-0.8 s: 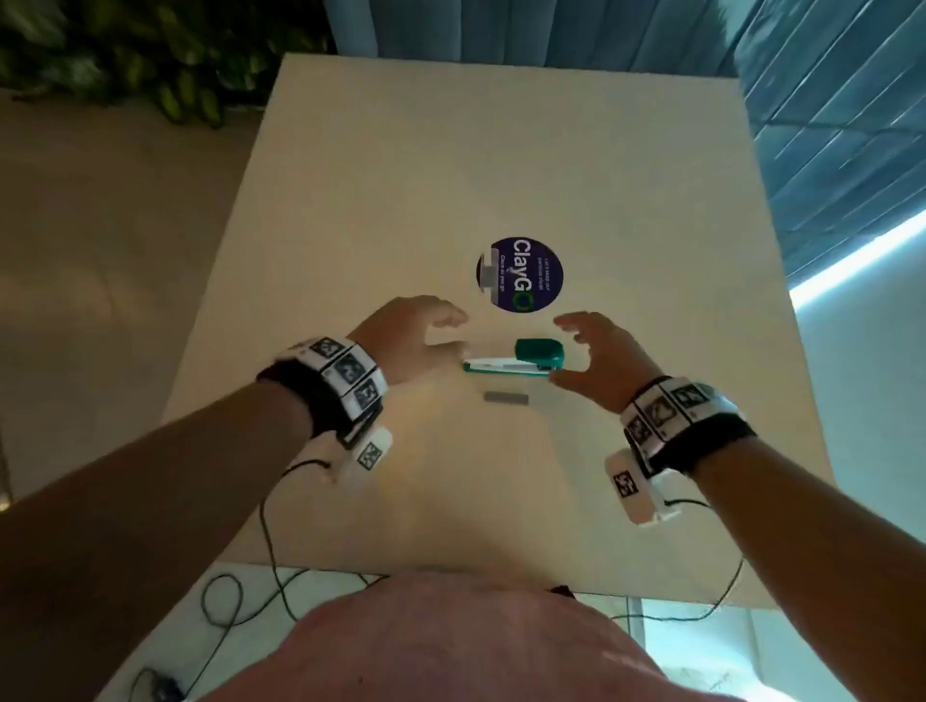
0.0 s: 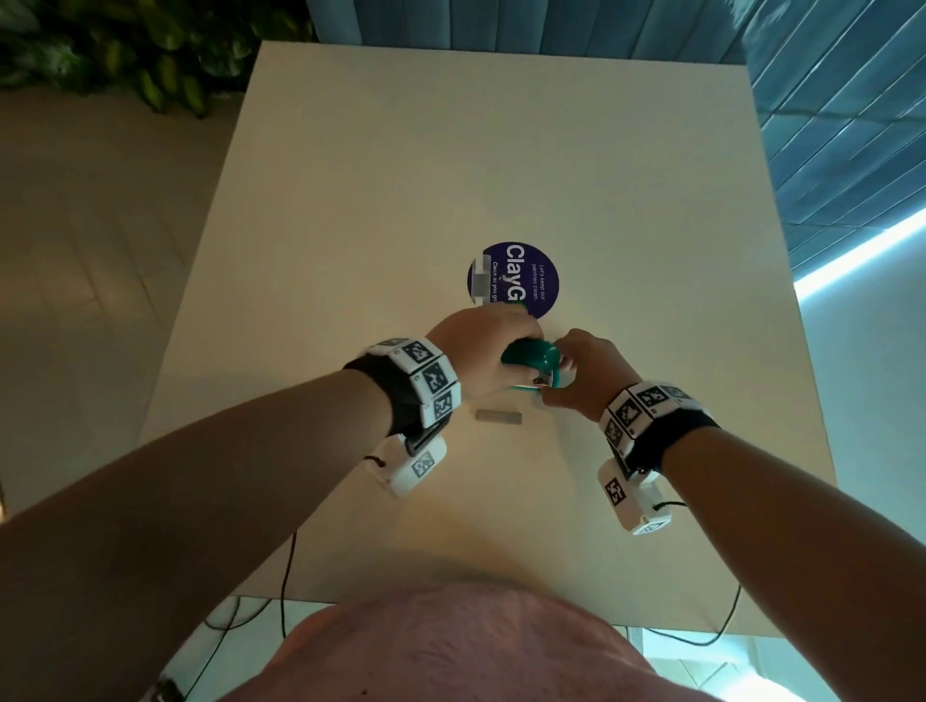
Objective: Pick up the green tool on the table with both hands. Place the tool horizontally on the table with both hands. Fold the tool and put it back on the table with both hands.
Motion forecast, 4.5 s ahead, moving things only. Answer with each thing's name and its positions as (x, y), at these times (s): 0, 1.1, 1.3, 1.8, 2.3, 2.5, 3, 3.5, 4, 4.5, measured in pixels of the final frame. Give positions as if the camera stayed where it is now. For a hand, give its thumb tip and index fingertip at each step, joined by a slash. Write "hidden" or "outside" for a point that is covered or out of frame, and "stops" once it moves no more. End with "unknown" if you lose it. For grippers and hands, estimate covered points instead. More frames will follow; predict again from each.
green and white stapler: (527, 363) (460, 370) (462, 370) (456, 369) (457, 368) (457, 369) (459, 371) (457, 369) (456, 367) (528, 367)
gray strip of staples: (499, 417) hidden hidden (527, 371) (529, 370) (531, 373) hidden hidden hidden hidden
left hand: (532, 377)/(535, 348) (373, 386)/(382, 359) (375, 384)/(382, 357) (374, 385)/(383, 358) (374, 384)/(382, 358) (373, 384)/(382, 358) (373, 384)/(383, 360) (374, 385)/(386, 359) (373, 374)/(383, 344) (529, 378)/(539, 354)
right hand: (540, 399)/(541, 370) (484, 443)/(479, 412) (495, 428)/(492, 418) (521, 368)/(515, 367) (520, 362)/(508, 366) (520, 369)/(505, 362) (538, 388)/(538, 352) (542, 384)/(528, 353) (543, 382)/(535, 362) (543, 382)/(540, 361)

